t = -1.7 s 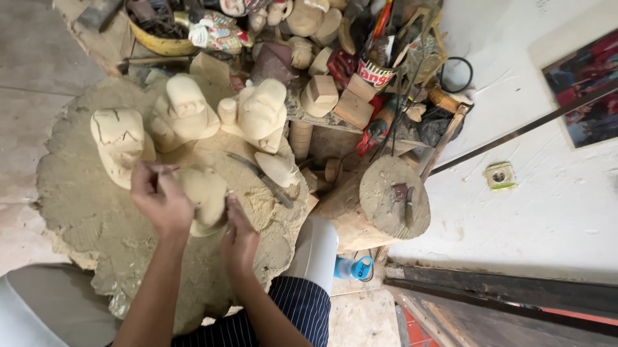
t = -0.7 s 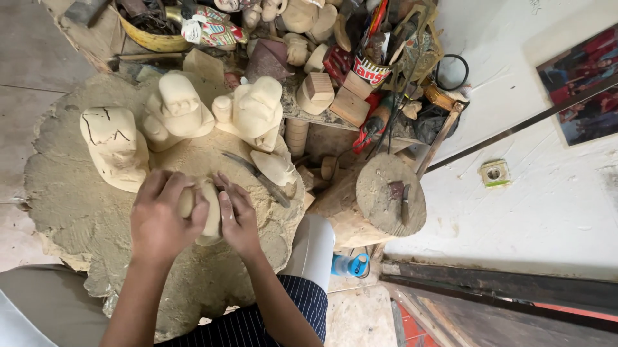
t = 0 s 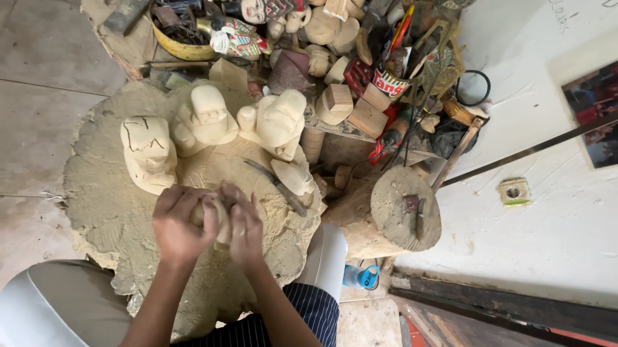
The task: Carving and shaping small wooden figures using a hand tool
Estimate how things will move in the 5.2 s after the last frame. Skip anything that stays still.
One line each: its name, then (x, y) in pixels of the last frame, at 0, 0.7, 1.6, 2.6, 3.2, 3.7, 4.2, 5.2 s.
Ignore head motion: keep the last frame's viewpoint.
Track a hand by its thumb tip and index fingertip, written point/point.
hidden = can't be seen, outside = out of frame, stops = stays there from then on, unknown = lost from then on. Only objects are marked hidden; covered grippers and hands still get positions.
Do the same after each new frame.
small dark sandpaper piece: (226, 193) (222, 204) (226, 195) (225, 191) (249, 197) (233, 196) (234, 193) (235, 188)
left hand: (206, 196)/(212, 198) (198, 204)/(204, 203) (204, 203)/(207, 204) (210, 204)/(216, 203) (198, 203)/(205, 205) (198, 209)/(203, 207) (181, 210)/(191, 203) (193, 211)/(200, 211)
right hand: (236, 202)/(216, 187) (225, 226)/(220, 205) (229, 209)/(215, 191) (228, 197)/(210, 194) (253, 203)/(242, 191) (230, 209)/(219, 197) (230, 230)/(217, 208) (232, 191)/(217, 184)

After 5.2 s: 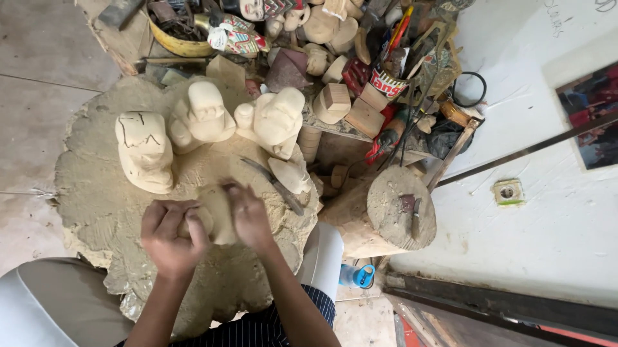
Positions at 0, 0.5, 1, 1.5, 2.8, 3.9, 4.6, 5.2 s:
small dark sandpaper piece: (230, 186) (213, 192) (222, 195) (245, 198) (207, 212) (206, 191) (243, 196) (216, 214)
left hand: (187, 210)/(194, 210) (188, 211)/(192, 213) (181, 216)/(187, 213) (183, 211)/(191, 205) (174, 215)/(184, 207) (177, 218)/(186, 209) (176, 217)/(188, 209) (171, 218)/(184, 208)
right hand: (227, 189)/(212, 182) (211, 196)/(199, 186) (215, 205)/(207, 190) (249, 207)/(240, 198) (218, 228)/(208, 214) (209, 199)/(195, 193) (248, 204)/(246, 186) (217, 239)/(210, 217)

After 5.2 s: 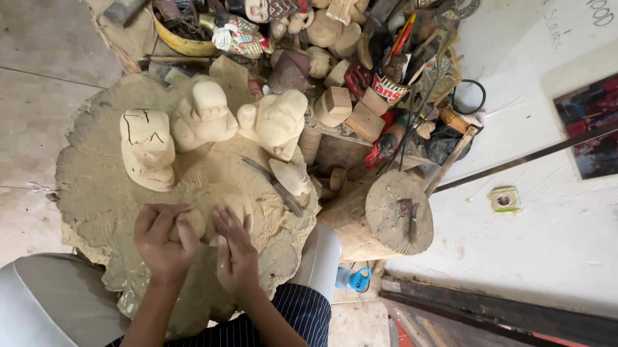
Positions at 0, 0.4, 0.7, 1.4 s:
small dark sandpaper piece: (220, 213) (224, 201) (226, 192) (244, 195)
right hand: (220, 238)/(214, 216) (223, 230)/(212, 209) (241, 202)/(232, 189) (252, 201)/(240, 187)

